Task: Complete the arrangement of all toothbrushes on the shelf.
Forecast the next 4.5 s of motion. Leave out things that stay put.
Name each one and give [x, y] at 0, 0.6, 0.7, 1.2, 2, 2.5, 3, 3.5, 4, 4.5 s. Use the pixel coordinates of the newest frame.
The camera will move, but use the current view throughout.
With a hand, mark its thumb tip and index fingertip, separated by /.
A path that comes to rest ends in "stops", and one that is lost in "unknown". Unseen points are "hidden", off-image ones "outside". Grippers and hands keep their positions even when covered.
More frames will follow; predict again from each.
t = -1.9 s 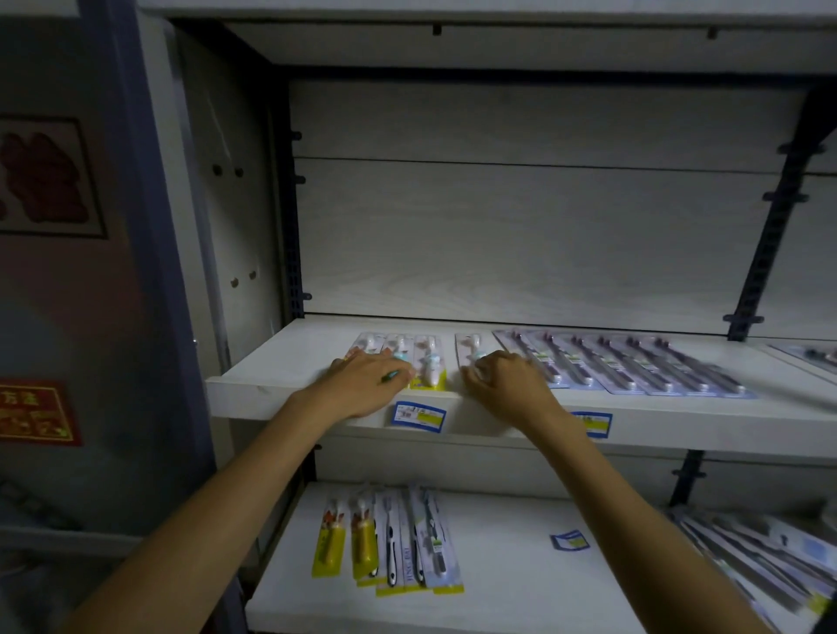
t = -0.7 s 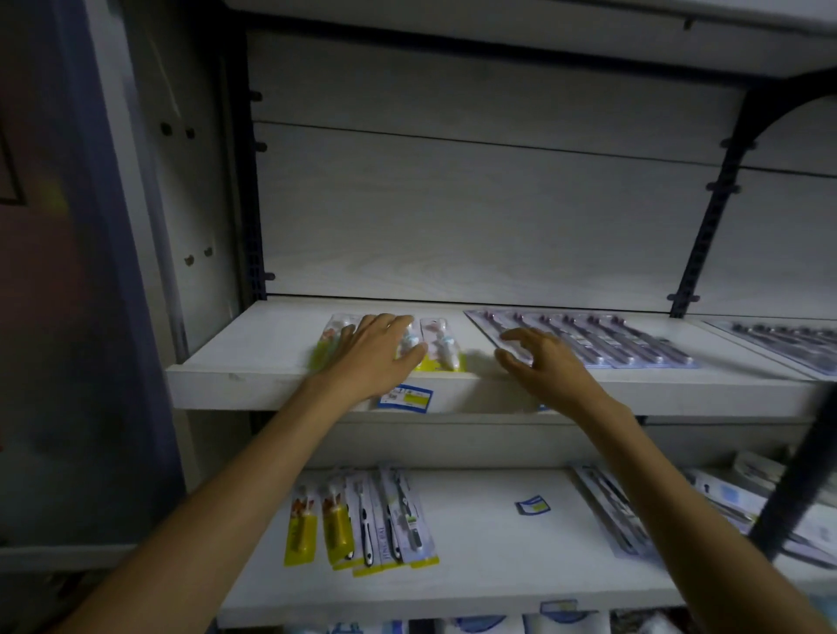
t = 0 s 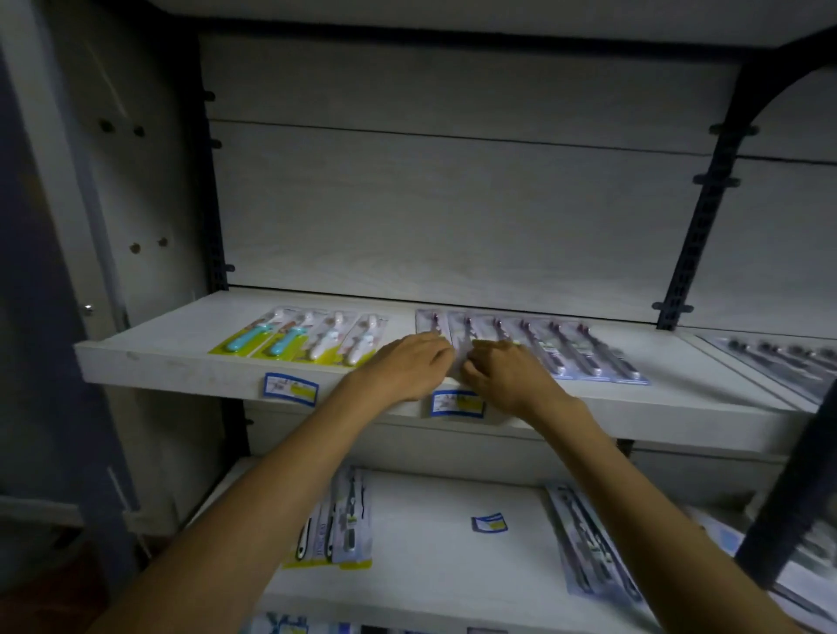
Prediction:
left hand: [445, 354]/[447, 364] [449, 357]/[455, 356] [460, 356]/[468, 343] [470, 369]/[480, 359] [520, 368]/[518, 368] [566, 378]/[556, 372] [583, 381]/[577, 360] [589, 381]/[578, 356] [659, 427]/[652, 376] [826, 532]/[790, 464]
right hand: [462, 358]/[480, 381] [476, 356]/[475, 355] [495, 351]/[498, 339] [497, 372]/[514, 394] [542, 365]/[561, 389] [584, 362]/[582, 355] [605, 363]/[612, 374] [629, 373]/[622, 373] [704, 423]/[688, 384] outside

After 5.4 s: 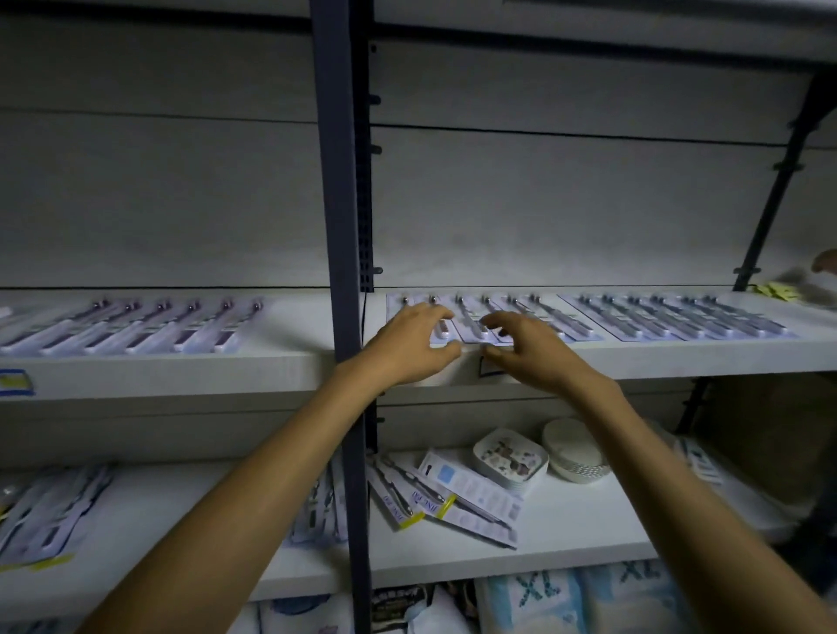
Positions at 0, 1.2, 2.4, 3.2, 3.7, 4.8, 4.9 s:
left hand: [457, 341]/[453, 312] [452, 333]/[455, 319] [515, 330]/[511, 318] [553, 330]/[553, 314] [558, 331]/[561, 320] [674, 329]/[647, 324] [668, 330]/[644, 324]
right hand: [484, 345]/[482, 320] [481, 325]/[498, 343] [541, 321]/[534, 312] [571, 317]/[568, 323] [568, 321]/[569, 339] [679, 329]/[681, 339] [678, 331]/[674, 339]

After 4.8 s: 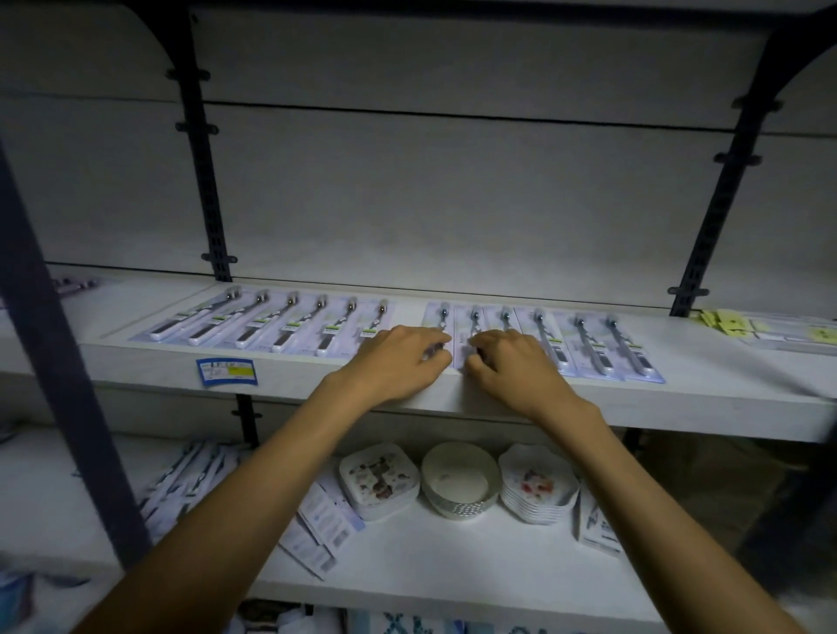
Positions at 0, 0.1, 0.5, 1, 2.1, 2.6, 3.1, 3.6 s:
left hand: [447, 352]/[450, 343] [449, 353]/[448, 343] [468, 354]/[483, 340] [482, 355]/[492, 329] [559, 371]/[563, 350] [560, 371]/[563, 351] [537, 354]/[533, 320] [338, 331]/[343, 298]
right hand: [473, 353]/[487, 366] [469, 356]/[478, 366] [504, 344]/[515, 360] [533, 339]/[537, 325] [591, 360]/[594, 379] [627, 360]/[630, 376] [603, 353]/[595, 334] [423, 339]/[418, 313]

